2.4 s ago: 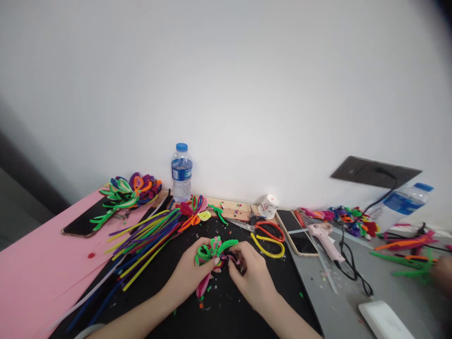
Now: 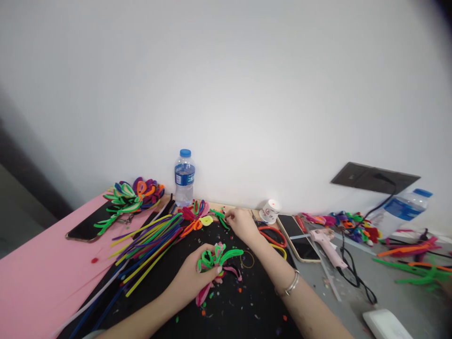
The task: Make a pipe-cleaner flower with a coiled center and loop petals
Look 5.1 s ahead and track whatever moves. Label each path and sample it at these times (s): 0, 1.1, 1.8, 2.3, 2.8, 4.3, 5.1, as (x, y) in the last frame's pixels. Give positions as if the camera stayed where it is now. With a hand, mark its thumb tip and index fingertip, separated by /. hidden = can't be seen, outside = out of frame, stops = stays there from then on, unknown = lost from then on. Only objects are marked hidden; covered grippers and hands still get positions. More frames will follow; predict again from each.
green and pink pipe-cleaner flower: (215, 263) (213, 255) (211, 251) (210, 251) (212, 252) (214, 255) (217, 259)
green pipe-cleaner loop petal: (220, 218) (247, 239) (245, 261) (236, 272) (235, 274) (232, 272) (231, 274)
left hand: (226, 267)/(219, 257) (221, 260)/(216, 251) (218, 252)/(213, 248) (218, 250)/(212, 246) (220, 252)/(215, 247) (223, 260)/(216, 249) (222, 265)/(218, 254)
right hand: (230, 218)/(226, 220) (253, 246)/(249, 239) (244, 267)/(241, 263) (236, 284)/(229, 274) (233, 280)/(225, 275) (230, 277)/(221, 273) (228, 279)/(221, 279)

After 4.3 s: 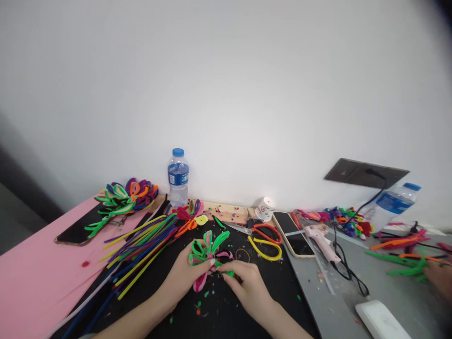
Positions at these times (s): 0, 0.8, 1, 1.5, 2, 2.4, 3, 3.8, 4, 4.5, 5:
green and pink pipe-cleaner flower: (208, 253) (211, 257) (209, 253) (209, 250) (209, 254) (210, 256) (211, 257) (212, 260) stops
green pipe-cleaner loop petal: (225, 270) (224, 271) (224, 272) (223, 271) (224, 271) (223, 274) (223, 276) (223, 281) stops
left hand: (217, 258)/(210, 248) (216, 263)/(213, 253) (216, 259)/(212, 250) (214, 251)/(212, 246) (217, 258)/(213, 251) (217, 262)/(213, 251) (218, 262)/(214, 250) (220, 263)/(216, 257) stops
right hand: (224, 275)/(215, 272) (222, 277)/(215, 278) (221, 280)/(214, 276) (226, 277)/(217, 273) (226, 276)/(217, 277) (225, 277)/(216, 278) (224, 282)/(217, 277) (234, 272)/(229, 264) (234, 270)/(228, 266) (237, 267)/(231, 262) (232, 269)/(233, 274)

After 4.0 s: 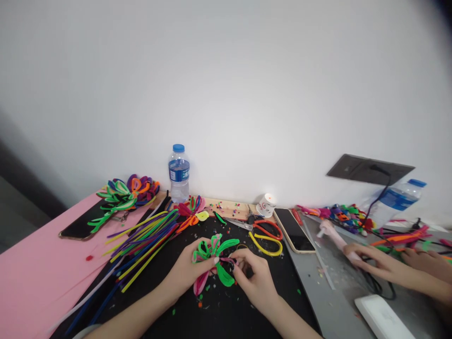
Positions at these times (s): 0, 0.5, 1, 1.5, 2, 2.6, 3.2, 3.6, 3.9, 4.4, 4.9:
right hand: (235, 265)/(229, 261) (238, 262)/(232, 258) (233, 264)/(234, 269) (236, 256)/(235, 273) (236, 258)/(240, 279) (237, 257)/(239, 275) (236, 259)/(238, 281) (236, 261)/(238, 281) (237, 261)/(242, 283) (236, 259)/(242, 281) (233, 266)/(228, 272)

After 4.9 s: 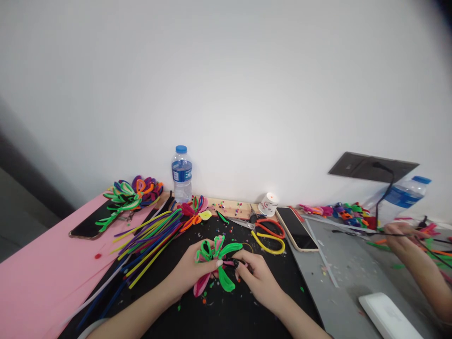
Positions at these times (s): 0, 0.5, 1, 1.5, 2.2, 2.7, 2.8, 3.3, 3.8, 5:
green and pink pipe-cleaner flower: (215, 257) (216, 257) (216, 256) (218, 258) (217, 257) (216, 257) (216, 257) (213, 253) (217, 265) (221, 267)
green pipe-cleaner loop petal: (225, 280) (225, 281) (226, 279) (227, 283) (228, 282) (226, 279) (226, 279) (224, 272) (226, 294) (227, 300)
left hand: (225, 261)/(220, 255) (224, 261)/(218, 258) (224, 259)/(221, 253) (226, 262)/(220, 257) (226, 261)/(221, 257) (224, 259)/(218, 254) (224, 260)/(218, 254) (222, 255)/(217, 251) (228, 270)/(224, 263) (228, 271)/(222, 268)
right hand: (236, 263)/(231, 270) (238, 260)/(242, 277) (240, 256)/(247, 271) (238, 262)/(238, 276) (240, 258)/(244, 279) (240, 256)/(243, 275) (241, 256)/(244, 274) (247, 249)/(249, 266) (241, 258)/(247, 269) (239, 262)/(249, 278)

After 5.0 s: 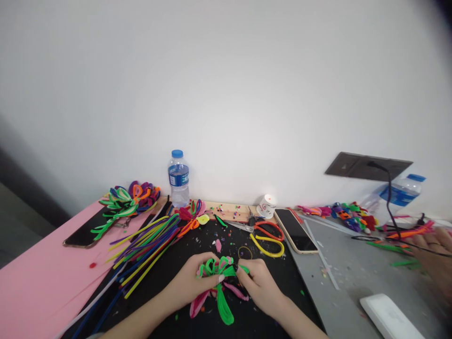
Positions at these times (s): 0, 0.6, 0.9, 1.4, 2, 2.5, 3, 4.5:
green and pink pipe-cleaner flower: (219, 273) (218, 272) (218, 270) (216, 261) (213, 248) (206, 241) stops
green pipe-cleaner loop petal: (225, 307) (224, 305) (224, 303) (225, 282) (225, 260) (220, 247) (219, 245) (221, 251)
scissors with red and yellow handles: (254, 230) (254, 230) (254, 230) (254, 230) (253, 230) (256, 222) (258, 237) (240, 249)
left hand: (226, 276)/(220, 274) (225, 275)/(221, 272) (224, 272)/(222, 270) (218, 256)/(218, 256) (213, 255)/(215, 247) (207, 245)/(207, 246) (206, 244)/(207, 239) (208, 245)/(210, 240)
right hand: (237, 267)/(247, 283) (236, 267)/(247, 284) (236, 267)/(247, 283) (245, 254)/(241, 266) (274, 243)/(266, 230) (269, 243)/(269, 239) (259, 247)/(263, 248) (248, 257)/(248, 247)

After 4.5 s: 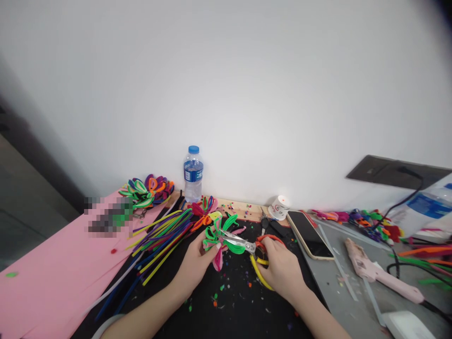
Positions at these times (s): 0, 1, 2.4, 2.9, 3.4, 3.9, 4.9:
right hand: (261, 257)/(261, 247) (262, 258)/(259, 248) (256, 262)/(260, 258) (257, 263)/(262, 263) (251, 269)/(258, 256) (256, 263)/(258, 254) (253, 266)/(259, 262)

